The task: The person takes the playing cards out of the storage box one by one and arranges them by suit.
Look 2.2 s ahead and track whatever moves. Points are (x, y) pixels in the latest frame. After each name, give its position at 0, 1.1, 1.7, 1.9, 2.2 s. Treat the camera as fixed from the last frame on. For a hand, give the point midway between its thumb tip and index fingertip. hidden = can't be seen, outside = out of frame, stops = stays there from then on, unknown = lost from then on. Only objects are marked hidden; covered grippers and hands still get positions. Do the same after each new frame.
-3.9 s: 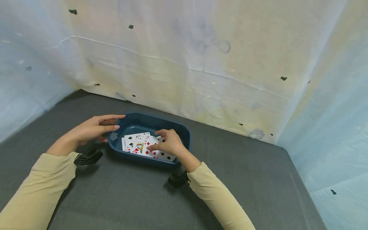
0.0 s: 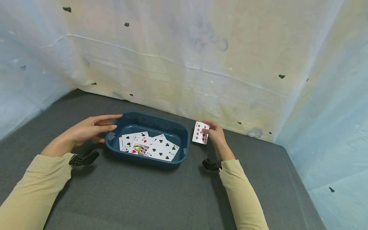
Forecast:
right hand: (200, 126) (197, 126) (180, 120) (170, 121) (159, 124)

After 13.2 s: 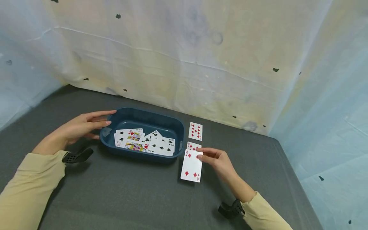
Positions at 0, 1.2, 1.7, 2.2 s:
four of diamonds card: (192, 165) (191, 183) stops
right hand: (195, 155) (192, 175) (191, 163) (174, 132)

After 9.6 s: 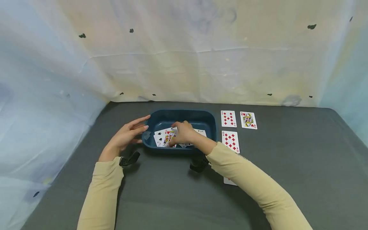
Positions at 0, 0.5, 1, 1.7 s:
king of hearts card: hidden (170, 139) (166, 137) (177, 129)

